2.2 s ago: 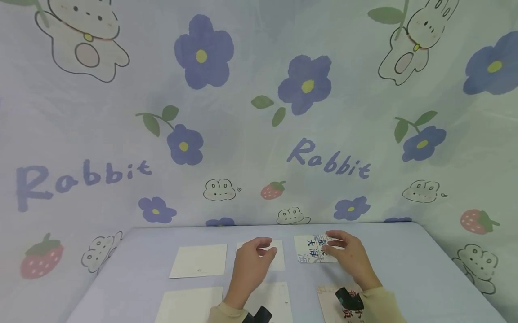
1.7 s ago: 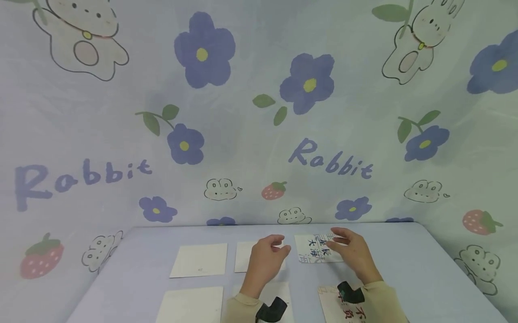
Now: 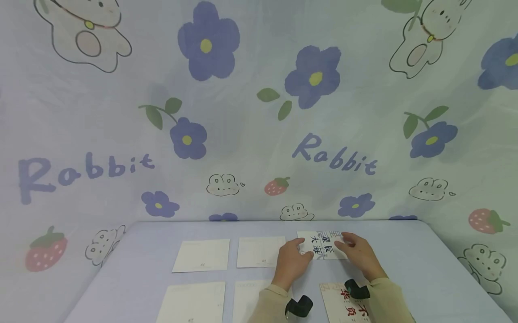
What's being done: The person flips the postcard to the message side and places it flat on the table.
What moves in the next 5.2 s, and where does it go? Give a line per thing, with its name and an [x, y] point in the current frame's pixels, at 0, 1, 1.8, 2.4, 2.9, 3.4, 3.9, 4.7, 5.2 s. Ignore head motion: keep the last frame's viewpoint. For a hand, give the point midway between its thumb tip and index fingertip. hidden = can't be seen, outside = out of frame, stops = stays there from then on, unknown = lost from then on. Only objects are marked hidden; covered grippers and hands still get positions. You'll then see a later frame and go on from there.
postcard with blue calligraphy: [321, 245] [322, 244] [321, 242] [321, 240] [321, 239] [321, 238] [322, 237] [324, 234] [325, 233]
left hand: [300, 248] [296, 245] [293, 243] [290, 242] [289, 242] [289, 240] stops
right hand: [332, 240] [340, 243] [340, 244] [339, 244] [340, 241] [340, 239] [342, 237] [343, 233] [344, 233]

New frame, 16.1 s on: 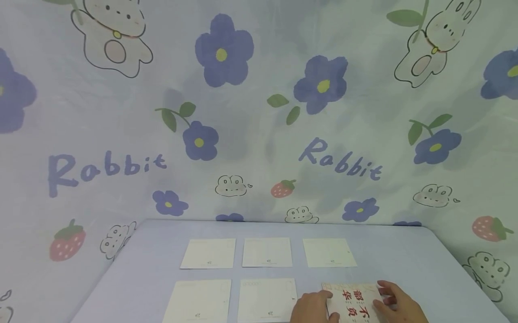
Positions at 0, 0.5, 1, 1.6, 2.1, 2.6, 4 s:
postcard with red calligraphy: [354, 304] [352, 301] [351, 297] [349, 292] [346, 288] [344, 285] [344, 279]
left hand: [329, 311] [323, 309] [318, 299] [314, 292] [311, 287] [309, 284] [309, 283]
right hand: [369, 298] [373, 299] [372, 295] [370, 292] [367, 290] [366, 287] [367, 284]

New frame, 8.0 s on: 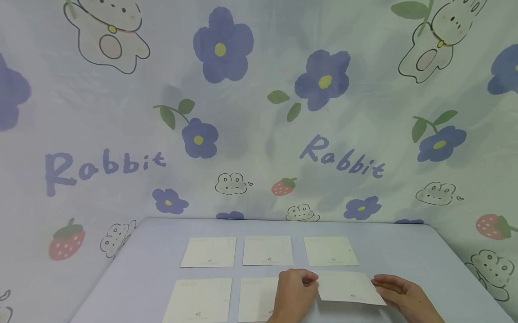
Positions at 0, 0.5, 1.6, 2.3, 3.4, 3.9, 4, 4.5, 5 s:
postcard with red calligraphy: [349, 288] [348, 291] [345, 294] stops
left hand: [310, 285] [310, 288] [310, 291] [309, 295] [310, 302] [310, 303] [310, 302] [311, 302] [312, 296]
right hand: [367, 284] [366, 286] [364, 290] [362, 295] [360, 299] [359, 301] [359, 300] [359, 301] [359, 296]

